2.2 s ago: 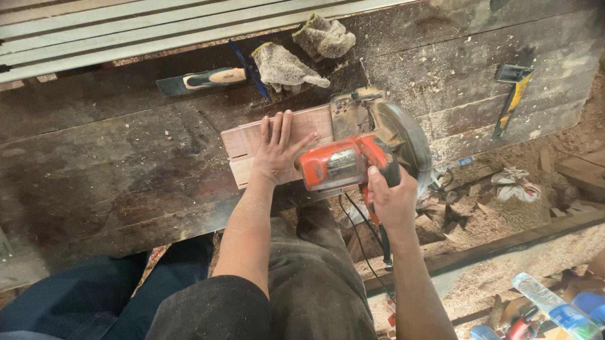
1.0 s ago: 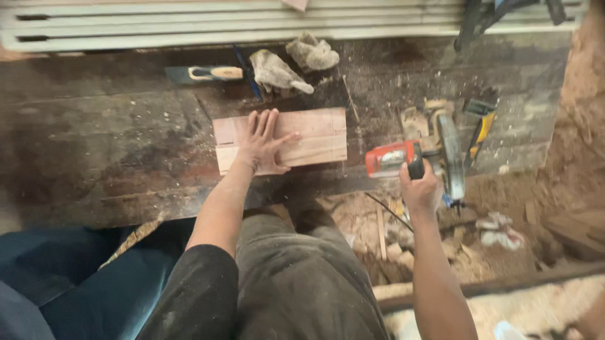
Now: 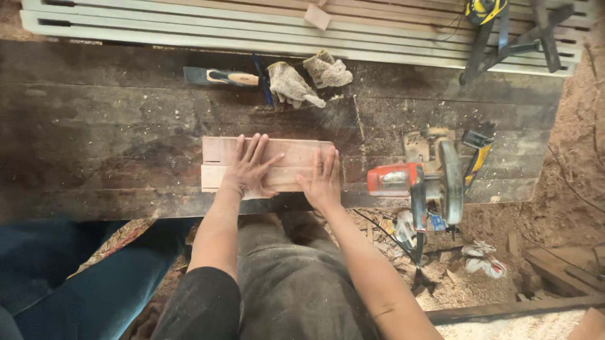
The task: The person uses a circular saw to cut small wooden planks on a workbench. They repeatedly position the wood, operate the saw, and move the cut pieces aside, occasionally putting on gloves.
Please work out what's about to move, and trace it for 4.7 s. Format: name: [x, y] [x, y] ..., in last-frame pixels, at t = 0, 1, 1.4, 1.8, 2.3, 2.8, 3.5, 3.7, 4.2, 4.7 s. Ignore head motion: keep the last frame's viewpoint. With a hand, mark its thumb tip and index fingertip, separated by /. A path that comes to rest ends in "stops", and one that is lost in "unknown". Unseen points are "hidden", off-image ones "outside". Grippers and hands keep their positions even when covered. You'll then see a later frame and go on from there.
grey knit work glove: [292, 86] [292, 86] [292, 86] [292, 86] [292, 86] [292, 86] [270, 78] [267, 83] [297, 87] [213, 11]
grey knit work glove: [328, 71] [328, 71] [328, 71] [328, 71] [328, 71] [328, 71] [328, 71] [328, 71] [310, 55] outside
right hand: [297, 174]/[321, 146] [297, 176]/[320, 149] [298, 176]/[322, 150] [327, 169]/[333, 163] [329, 169]/[334, 161] [330, 169]/[335, 160] [284, 103]/[294, 82] [288, 93]/[288, 90] [313, 72]/[316, 71] [400, 163]/[406, 152]

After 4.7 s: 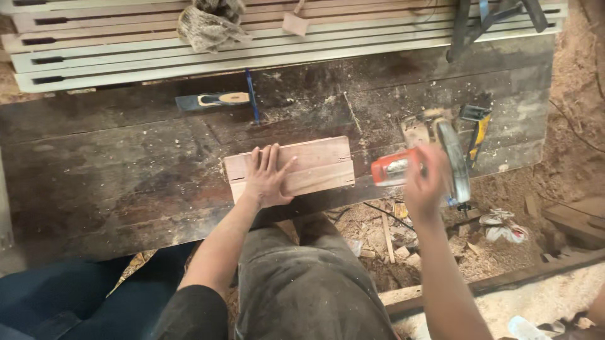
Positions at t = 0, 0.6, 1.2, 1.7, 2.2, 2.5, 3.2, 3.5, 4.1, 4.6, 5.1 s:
orange circular saw: [427, 159] [429, 167] [356, 218] [337, 206] [334, 207] [334, 203] [332, 199] [332, 197] [332, 193] [332, 185] [331, 179]
stack of short pinkish wooden planks: [289, 171] [292, 175] [287, 167] [290, 164] [287, 162] [286, 160] [285, 158] [287, 156] [286, 160] stops
left hand: [290, 198]/[295, 155] [286, 207]/[297, 164] stops
right hand: [413, 152]/[416, 140] [413, 177]/[423, 171] [368, 234]/[364, 237] [341, 225]/[338, 223] [340, 230]/[337, 225] [338, 227]/[335, 224] [337, 224]/[335, 221] [338, 225]/[336, 225] [337, 219]/[335, 214] [336, 210]/[334, 206] [335, 205]/[333, 201]

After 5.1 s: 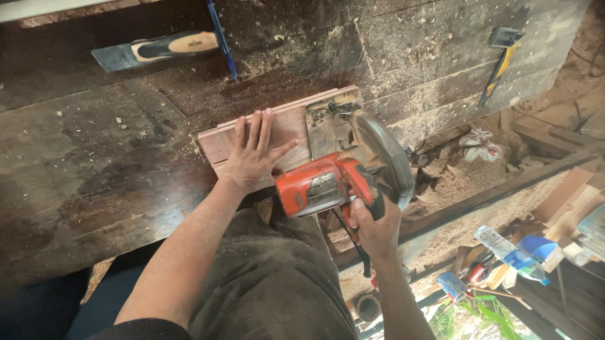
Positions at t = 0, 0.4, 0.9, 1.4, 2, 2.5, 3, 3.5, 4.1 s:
orange circular saw: [347, 164] [347, 161] [346, 158] [347, 152] [348, 152] [348, 144] [348, 137] [349, 133] [348, 121]
left hand: [282, 176]/[296, 139] [284, 173]/[296, 139] [280, 161]/[299, 140] [281, 161]/[301, 140] [289, 165]/[300, 136] [281, 157]/[301, 137] [287, 168]/[300, 140] stops
right hand: [357, 200]/[352, 193] [357, 196]/[353, 191] [357, 192]/[352, 185] [358, 187]/[353, 181] [360, 188]/[357, 184] [360, 182]/[355, 174] [359, 175]/[354, 173] [362, 173]/[356, 164] [358, 158]/[353, 149]

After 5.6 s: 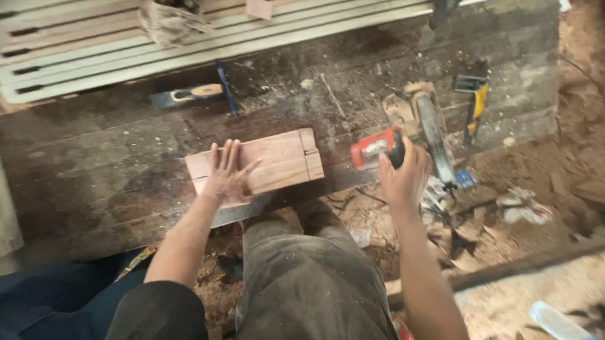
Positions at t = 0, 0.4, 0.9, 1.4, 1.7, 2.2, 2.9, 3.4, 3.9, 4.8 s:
stack of short pinkish wooden planks: [255, 168] [250, 169] [251, 172] [256, 173] [255, 176] [246, 158] [256, 187] stops
small wooden offcuts: [311, 154] [308, 156] [308, 146] [311, 68] stops
left hand: [254, 201]/[260, 159] [262, 201]/[271, 158] [264, 196]/[270, 157] [269, 199]/[272, 158] [264, 205]/[267, 162] [262, 154]/[248, 150] [263, 213]/[280, 167] [255, 218]/[266, 169] stops
right hand: [384, 159]/[403, 146] [312, 169]/[319, 163] [306, 148]/[313, 137] [307, 106]/[319, 81] [301, 197]/[263, 166] [275, 207]/[283, 169] [309, 163]/[315, 155] [324, 158]/[329, 156] [338, 163]/[327, 174] [333, 157]/[323, 168]

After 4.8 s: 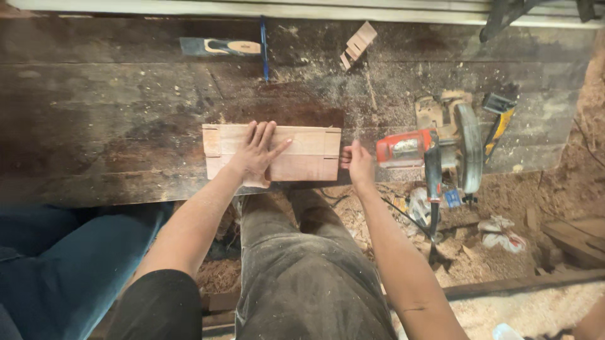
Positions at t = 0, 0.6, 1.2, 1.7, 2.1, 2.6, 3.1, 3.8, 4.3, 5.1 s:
stack of short pinkish wooden planks: [272, 153] [270, 148] [281, 142] stops
grey knit work glove: outside outside outside [260, 15] [311, 102] [301, 179] [327, 231] [385, 188] [441, 217] outside
left hand: [266, 186]/[290, 138] [265, 171]/[282, 132] [202, 196]/[187, 181] [248, 72]/[237, 46] [302, 140]/[310, 118] [276, 167]/[276, 146] [290, 214]/[282, 193] [381, 224]/[384, 218] [467, 274]/[471, 267] [551, 312]/[570, 315]
right hand: [356, 141]/[342, 151] [325, 141]/[319, 138] outside [266, 67]/[266, 59] [314, 131]/[334, 119] [325, 183]/[315, 176] [350, 236]/[343, 226] [382, 204]/[374, 206] [445, 207]/[423, 189] outside

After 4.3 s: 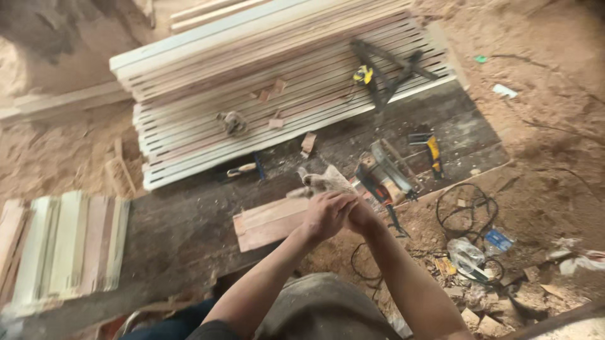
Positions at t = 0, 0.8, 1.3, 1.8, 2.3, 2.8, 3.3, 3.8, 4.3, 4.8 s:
grey knit work glove: [324, 183] [332, 137] [318, 145] hidden hidden hidden hidden hidden hidden hidden
grey knit work glove: [233, 123] [233, 123] [233, 123] [233, 123] [233, 123] [229, 122] [230, 142] [250, 157] [253, 182] [241, 165]
left hand: [352, 205]/[353, 200] [344, 175]/[348, 170] [335, 190]/[339, 184] [310, 205]/[318, 210] [308, 196]/[314, 200] [241, 236]/[237, 233] [206, 146]/[215, 146] [243, 160]/[245, 160] [247, 180]/[250, 173] [241, 175]/[245, 170]
right hand: [343, 187]/[328, 185] [359, 101]/[294, 109] [336, 121]/[310, 107] [304, 128]/[281, 118] [268, 127]/[245, 133] [233, 124]/[241, 105] [239, 125]/[235, 127] [248, 148]/[257, 143] [253, 173]/[255, 177] [247, 177]/[252, 161]

